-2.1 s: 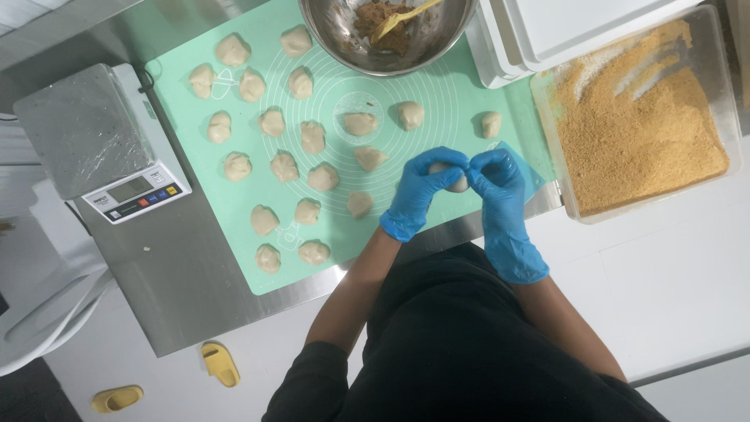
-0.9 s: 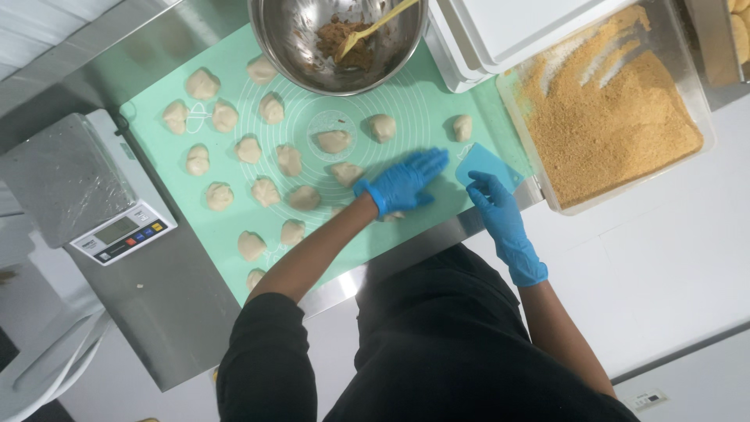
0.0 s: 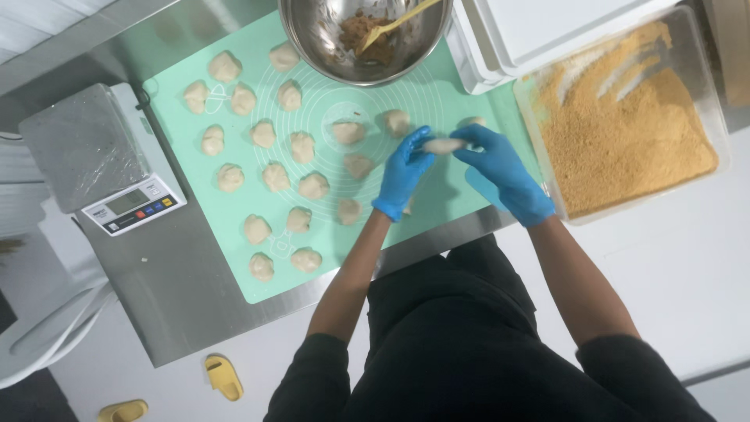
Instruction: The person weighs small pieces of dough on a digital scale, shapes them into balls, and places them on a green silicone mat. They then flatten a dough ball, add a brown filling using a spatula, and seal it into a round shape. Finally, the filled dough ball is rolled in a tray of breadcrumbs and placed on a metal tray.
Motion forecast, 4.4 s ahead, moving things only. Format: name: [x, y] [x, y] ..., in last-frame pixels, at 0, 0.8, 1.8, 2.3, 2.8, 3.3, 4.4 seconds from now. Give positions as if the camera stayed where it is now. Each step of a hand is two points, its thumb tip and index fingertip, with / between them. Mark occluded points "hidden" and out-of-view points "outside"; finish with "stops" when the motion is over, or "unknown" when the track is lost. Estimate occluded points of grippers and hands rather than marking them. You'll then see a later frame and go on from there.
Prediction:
filled dough piece shaped into a log: [443, 145] [619, 172] [620, 160] [633, 178] [610, 170] outside hidden
left hand: [428, 159]/[426, 134] [591, 183]/[608, 169] [604, 155]/[601, 122] [618, 191]/[611, 152] [584, 182]/[572, 166] outside [677, 76]/[667, 63]
right hand: [461, 156]/[457, 137] [633, 182]/[632, 174] [651, 134]/[646, 111] [639, 184]/[657, 152] [632, 173]/[625, 159] outside outside

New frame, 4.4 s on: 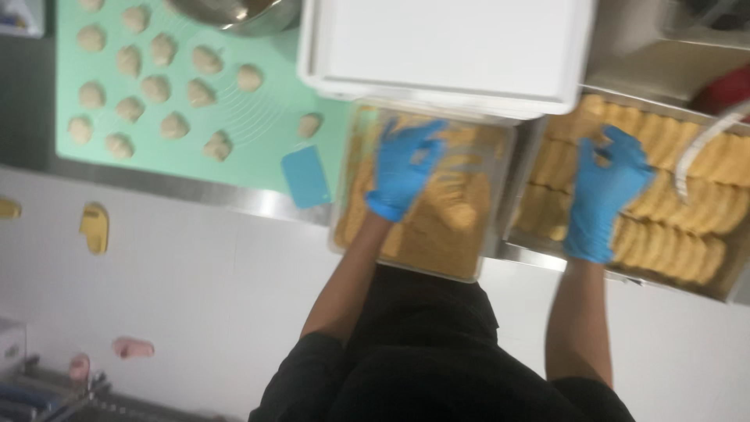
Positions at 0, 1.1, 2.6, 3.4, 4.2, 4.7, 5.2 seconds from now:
pale dough ball: [218, 145] [218, 145] [218, 145] [217, 143] [229, 140] [236, 138] [210, 121]
left hand: [437, 149]/[440, 135] [152, 136]/[155, 128] [156, 148]/[160, 138] [206, 153]/[202, 128] [174, 145]/[177, 138] [176, 144]/[177, 132] [212, 133]/[213, 119]
right hand: [587, 143]/[603, 131] [203, 156]/[195, 120] [199, 99]/[205, 62] [209, 146]/[200, 133] [192, 120]/[188, 77] [226, 135]/[219, 119] [181, 124]/[181, 104]

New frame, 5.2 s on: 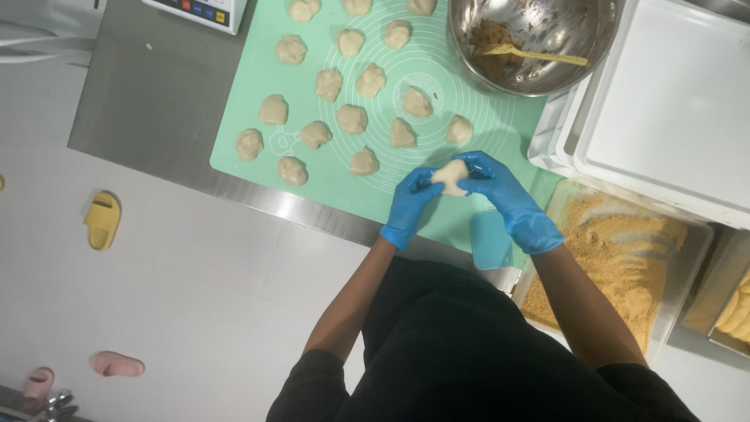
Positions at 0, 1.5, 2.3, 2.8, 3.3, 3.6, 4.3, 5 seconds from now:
pale dough ball: [451, 177] [419, 132] [412, 130] [409, 118] [439, 96] [447, 102] [411, 107] [424, 96]
yellow spatula: [533, 54] [528, 23] [515, 30] [514, 36] [510, 78] [485, 107] [522, 34] [489, 70]
left hand: [441, 187]/[439, 172] [403, 118]/[420, 114] [401, 120]/[405, 111] [395, 115]/[403, 104] [419, 93]/[433, 77] [427, 94]/[444, 81] [396, 100]/[405, 89] [404, 96]/[424, 82]
right hand: [460, 185]/[455, 162] [541, 32]/[540, 31] [522, 36]/[518, 33] [530, 43]/[524, 34] [515, 104]/[514, 74] [507, 128]/[493, 106] [534, 39]/[529, 38] [513, 88]/[502, 66]

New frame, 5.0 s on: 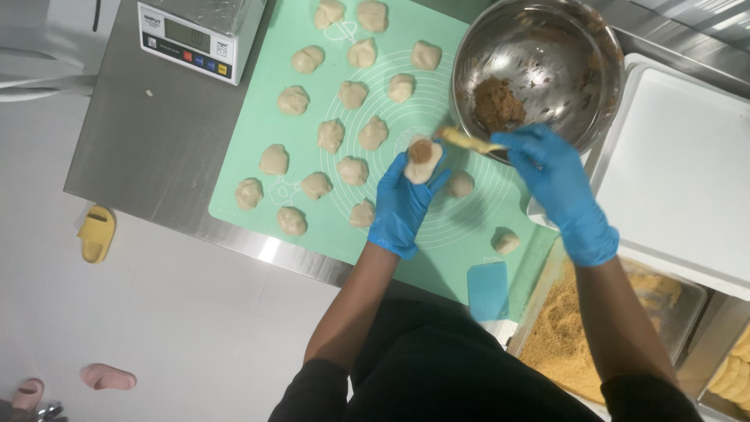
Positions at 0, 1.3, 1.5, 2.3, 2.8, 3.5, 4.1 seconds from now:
pale dough ball: [422, 159] [440, 188] [443, 191] [441, 190] [451, 192] [448, 201] [454, 188]
yellow spatula: [487, 147] [498, 169] [494, 175] [575, 97] stops
left hand: [401, 158]/[422, 143] [421, 175]/[446, 169] [428, 178]/[452, 173] [427, 179]/[450, 168] [437, 177]/[454, 174] [453, 188]/[462, 171] [445, 184]/[449, 168]
right hand: [510, 160]/[500, 140] [514, 173]/[508, 160] [503, 177]/[498, 166] [513, 163]/[514, 144] [465, 200]/[466, 181] [460, 196]/[460, 182] [469, 197]/[470, 175]

